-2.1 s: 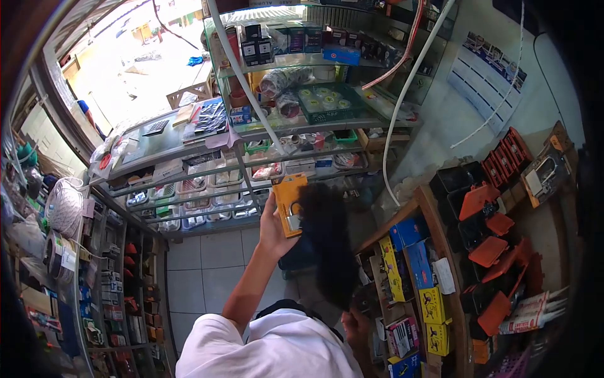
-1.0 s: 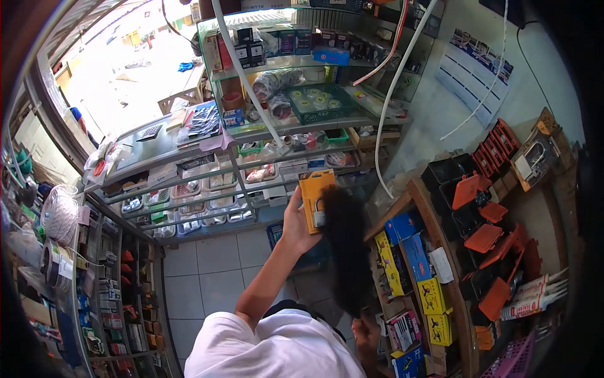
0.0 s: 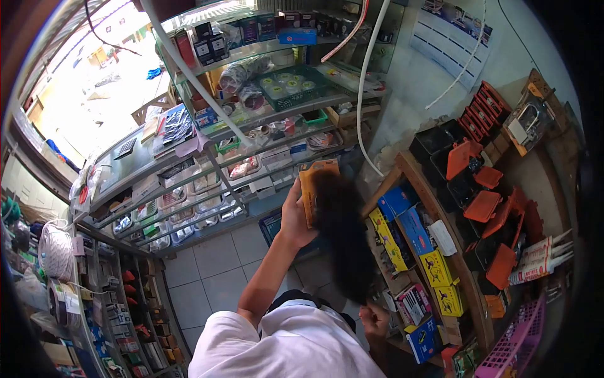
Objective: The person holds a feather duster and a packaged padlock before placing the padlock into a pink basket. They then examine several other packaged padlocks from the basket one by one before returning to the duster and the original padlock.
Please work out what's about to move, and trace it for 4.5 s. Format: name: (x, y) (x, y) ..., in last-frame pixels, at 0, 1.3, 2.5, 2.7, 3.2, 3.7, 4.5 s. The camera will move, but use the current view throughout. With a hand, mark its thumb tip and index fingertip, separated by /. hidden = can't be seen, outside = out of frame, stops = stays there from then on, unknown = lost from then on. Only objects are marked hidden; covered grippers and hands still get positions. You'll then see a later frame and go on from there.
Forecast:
black feather duster with pink handle: (345, 241) (360, 226) (371, 233) (367, 237) (354, 247) (358, 253) (385, 236)
padlock in orange card package: (316, 192) (329, 204) (335, 229) (336, 235) (343, 198) (332, 201) (330, 220)
left hand: (299, 179)/(332, 178) (313, 187)/(339, 189) (325, 196)/(355, 212) (330, 198)/(358, 215) (324, 189)/(350, 192) (316, 191)/(346, 197) (319, 206)/(338, 206)
right hand: (365, 308)/(362, 300) (372, 301)/(371, 291) (402, 299)/(404, 287) (404, 302)/(405, 290) (397, 311)/(397, 300) (398, 312)/(398, 302) (398, 307)/(392, 302)

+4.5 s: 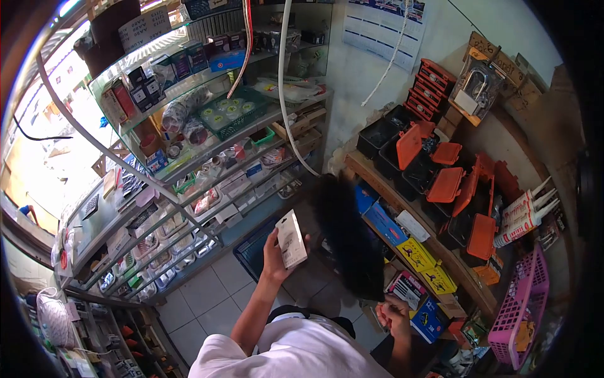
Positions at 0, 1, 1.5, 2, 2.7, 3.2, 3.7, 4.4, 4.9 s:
black feather duster with pink handle: (351, 241) (304, 277) (303, 271) (307, 263) (304, 266) (309, 254) (314, 264) (426, 170) (428, 165)
padlock in orange card package: (291, 240) (286, 225) (286, 228) (291, 228) (297, 226) hidden hidden (292, 257) (292, 260)
left hand: (277, 228)/(295, 224) (257, 219)/(289, 213) (262, 221)/(290, 216) (285, 232)/(299, 223) (266, 222)/(290, 210) (277, 218)/(305, 217) (262, 225)/(289, 220) (266, 239)/(299, 242) (268, 233)/(301, 247)
right hand: (383, 305)/(375, 302) (353, 320)/(352, 313) (350, 315)/(347, 309) (351, 315)/(348, 308) (351, 312)/(348, 307) (351, 308)/(348, 302) (375, 311)/(370, 305) (422, 188)/(418, 193) (417, 241)/(428, 233)

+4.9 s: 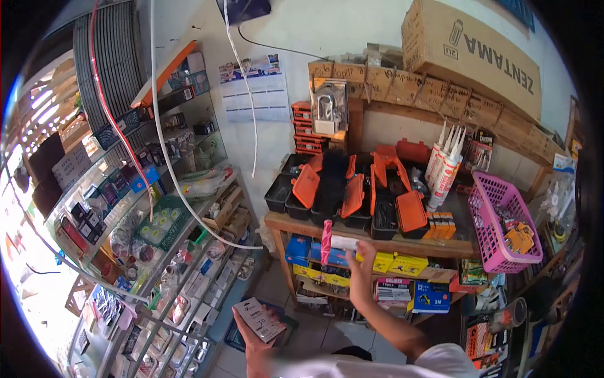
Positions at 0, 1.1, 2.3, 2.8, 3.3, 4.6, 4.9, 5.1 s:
padlock in orange card package: (260, 319) (311, 107) (322, 111) stops
padlock in orange card package: (519, 238) (519, 238) (519, 238) (519, 238) (519, 238) (540, 198) (514, 213) (499, 220)
left hand: (232, 308)/(263, 306) (296, 90)/(305, 94) (314, 103)/(308, 95) (313, 104)/(307, 106) (346, 139)/(331, 124) (506, 239)/(507, 216) (518, 236)/(517, 219) (505, 246)/(505, 238)
right hand: (345, 253)/(355, 241) (311, 114)/(305, 119) (319, 112)/(315, 118) (345, 164)/(340, 160) (513, 230)/(508, 220) (552, 191)/(550, 195) (534, 193)/(531, 198) (520, 196)/(516, 201)

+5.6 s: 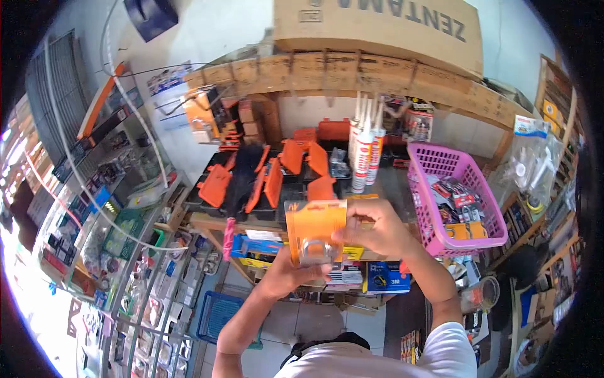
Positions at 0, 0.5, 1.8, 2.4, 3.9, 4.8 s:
black feather duster with pink handle: (241, 184) (241, 184) (253, 248) (254, 262) (255, 264) (268, 244)
padlock in orange card package: (316, 233) (235, 295) (190, 256) (198, 243) hidden (228, 274)
left hand: (329, 267)/(331, 248) (210, 276)/(204, 264) (172, 263)/(187, 244) (180, 252)/(196, 232) (191, 264)/(215, 251) (186, 259)/(225, 252)
right hand: (335, 233)/(337, 226) (238, 260)/(231, 229) (277, 301)/(271, 295) (283, 307)/(292, 312) (307, 277)/(324, 281) (318, 261)/(337, 265)

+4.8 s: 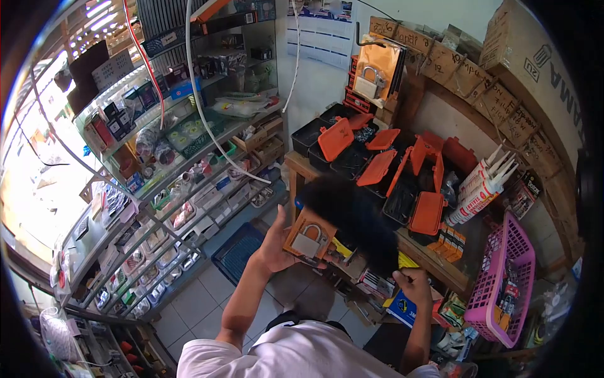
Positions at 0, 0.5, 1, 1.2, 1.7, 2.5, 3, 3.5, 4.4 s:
black feather duster with pink handle: (354, 224) (353, 233) (332, 263) (354, 230) (334, 255) (328, 236) (320, 242) (311, 251) (323, 232)
padlock in orange card package: (310, 237) (312, 239) (326, 224) (314, 241) (310, 213) (276, 213) (273, 207) (270, 203) (286, 218)
left hand: (279, 203)/(323, 216) (287, 203)/(331, 220) (320, 251)/(328, 224) (284, 206)/(326, 230) (318, 244)/(321, 228) (254, 212)/(284, 202) (252, 210)/(277, 197) (254, 209)/(281, 198) (269, 211)/(296, 198)
right hand: (397, 271)/(407, 283) (403, 278)/(412, 287) (394, 295)/(404, 300) (401, 283)/(406, 293) (391, 290)/(392, 296) (363, 289)/(367, 301) (353, 294)/(354, 301) (349, 299)/(351, 306) (348, 291)/(348, 300)

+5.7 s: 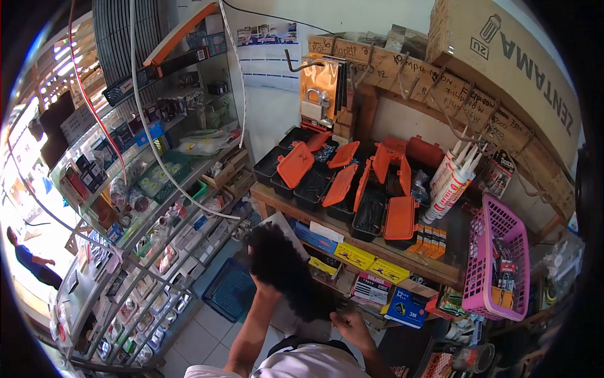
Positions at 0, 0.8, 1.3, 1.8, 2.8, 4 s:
black feather duster with pink handle: (285, 271) (281, 245) (322, 165) (321, 164) (308, 164) (308, 164)
padlock in orange card package: (285, 236) (241, 252) (232, 258) (235, 258) (267, 162) (281, 101)
left hand: (247, 250)/(270, 231) (214, 256)/(238, 240) (216, 262)/(233, 248) (227, 263)/(238, 250) (238, 200)/(253, 157) (288, 82)/(286, 57)
right hand: (330, 316)/(333, 329) (312, 303)/(313, 320) (299, 190)/(315, 180) (299, 203)/(315, 178) (264, 198)/(272, 162) (292, 98)/(274, 92)

